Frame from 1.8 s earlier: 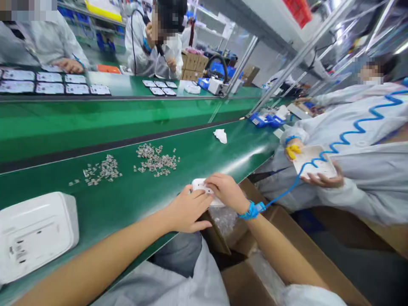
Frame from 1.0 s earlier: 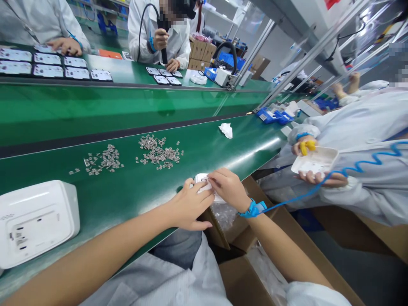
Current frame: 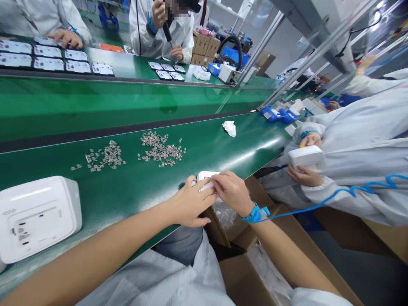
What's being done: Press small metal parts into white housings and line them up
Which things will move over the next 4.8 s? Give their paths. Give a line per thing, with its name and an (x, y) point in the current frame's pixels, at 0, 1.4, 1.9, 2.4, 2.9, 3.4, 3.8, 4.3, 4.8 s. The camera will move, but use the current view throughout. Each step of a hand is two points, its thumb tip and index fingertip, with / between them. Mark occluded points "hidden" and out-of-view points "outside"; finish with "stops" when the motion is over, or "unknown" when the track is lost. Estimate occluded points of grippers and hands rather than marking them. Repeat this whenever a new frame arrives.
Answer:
white plastic housing: (207, 182) (211, 184) (187, 197) (154, 215) (98, 206) (48, 227) (31, 237) stops
white plastic housing: (307, 158) (307, 158) (307, 158) (307, 158) (307, 158) (307, 158) (307, 158) (215, 168) (181, 184)
right hand: (215, 181)/(210, 180) (210, 176)/(211, 174) (205, 168)/(208, 163) (209, 164)/(207, 164) (203, 166)/(201, 167) (186, 148)/(182, 150) (213, 159)/(209, 160) (250, 171)/(242, 168) (181, 174)/(180, 177)

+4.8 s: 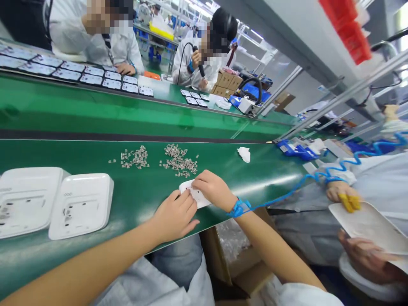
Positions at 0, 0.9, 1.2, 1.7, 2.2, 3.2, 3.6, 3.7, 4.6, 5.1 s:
white plastic housing: (195, 194) (195, 193) (195, 193) (195, 194) (194, 195) (128, 201) (132, 199) (149, 179) stops
left hand: (197, 221)/(195, 204) (199, 221)/(194, 208) (200, 222)/(195, 206) (199, 223)/(193, 209) (203, 228)/(194, 208) (169, 238)/(152, 203) (179, 214)/(171, 193) (202, 200)/(198, 190) (204, 167)/(202, 164) (200, 163)/(200, 165)
right hand: (195, 185)/(194, 188) (197, 187)/(193, 188) (195, 192)/(191, 193) (195, 186)/(194, 184) (191, 188)/(195, 188) (199, 185)/(198, 185) (201, 158)/(196, 154) (197, 156)/(194, 154) (206, 166)/(202, 160) (206, 164)/(201, 162)

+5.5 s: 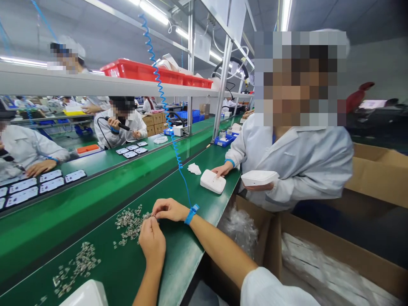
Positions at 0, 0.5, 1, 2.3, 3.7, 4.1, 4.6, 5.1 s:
white plastic housing: (213, 181) (213, 181) (209, 179) (181, 216) (174, 221) (174, 221) (176, 223) (178, 224)
left hand: (154, 217)/(159, 223) (164, 217)/(171, 221) (216, 200)/(215, 194) (192, 234)/(189, 232) (198, 234)/(190, 232) (199, 235)/(189, 231) (198, 235)/(189, 233) (197, 240)/(190, 240)
right hand: (155, 219)/(153, 216) (165, 215)/(164, 214) (207, 186)/(201, 189) (181, 212)/(180, 214) (179, 214)/(177, 215) (179, 217)/(178, 221) (179, 216)/(177, 213) (177, 216)/(177, 209)

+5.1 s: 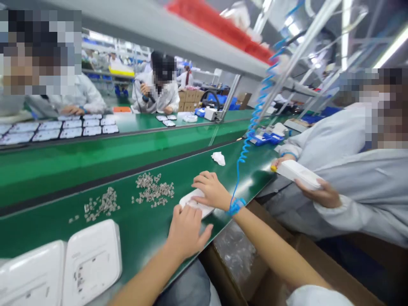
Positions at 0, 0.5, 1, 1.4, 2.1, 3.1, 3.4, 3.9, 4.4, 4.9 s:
white plastic housing: (196, 204) (170, 245) (141, 239) (110, 256) (92, 249) stops
white plastic housing: (299, 174) (299, 174) (299, 174) (299, 174) (299, 174) (299, 174) (299, 174) (299, 174) (211, 195) (209, 212)
left hand: (209, 226)/(201, 222) (180, 272)/(184, 258) (179, 277)/(157, 246) (144, 289)/(125, 257) (166, 219)/(170, 205) (172, 190)/(174, 193) (175, 197)/(175, 201) (174, 194)/(171, 191) (200, 215)/(200, 204) (212, 240)/(211, 217)
right hand: (193, 195)/(195, 189) (214, 185)/(213, 187) (174, 194)/(169, 193) (175, 197)/(171, 202) (180, 179)/(179, 180) (179, 185)/(180, 182) (183, 183)/(184, 180) (207, 184)/(204, 182) (220, 190)/(215, 187) (203, 198)/(200, 199)

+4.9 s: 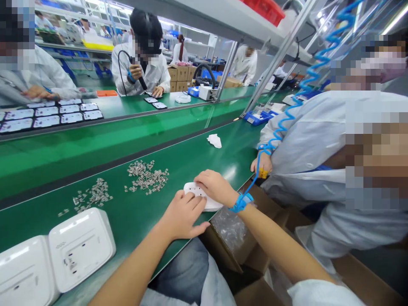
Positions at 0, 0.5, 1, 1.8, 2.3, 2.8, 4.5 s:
white plastic housing: (203, 196) (204, 196) (201, 196) (192, 195) (198, 194) (199, 194) (151, 239)
left hand: (208, 221)/(206, 201) (213, 223)/(205, 207) (213, 222)/(207, 204) (212, 223)/(207, 202) (199, 209)/(202, 196) (205, 210)/(204, 199) (162, 263)/(171, 246)
right hand: (198, 182)/(195, 184) (197, 188)/(197, 190) (201, 188)/(195, 183) (196, 193)/(196, 195) (196, 185)/(200, 182) (199, 186)/(202, 180) (178, 174)/(174, 175)

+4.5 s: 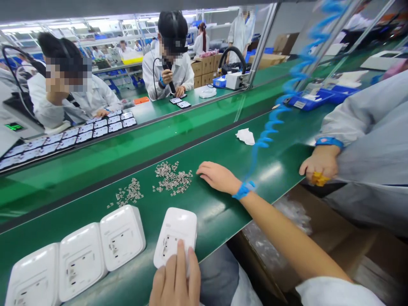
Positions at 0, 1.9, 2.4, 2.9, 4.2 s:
right hand: (202, 176)/(198, 177) (199, 158)/(200, 157) (200, 158)/(201, 158) (202, 158)/(203, 156) (204, 173)/(203, 168)

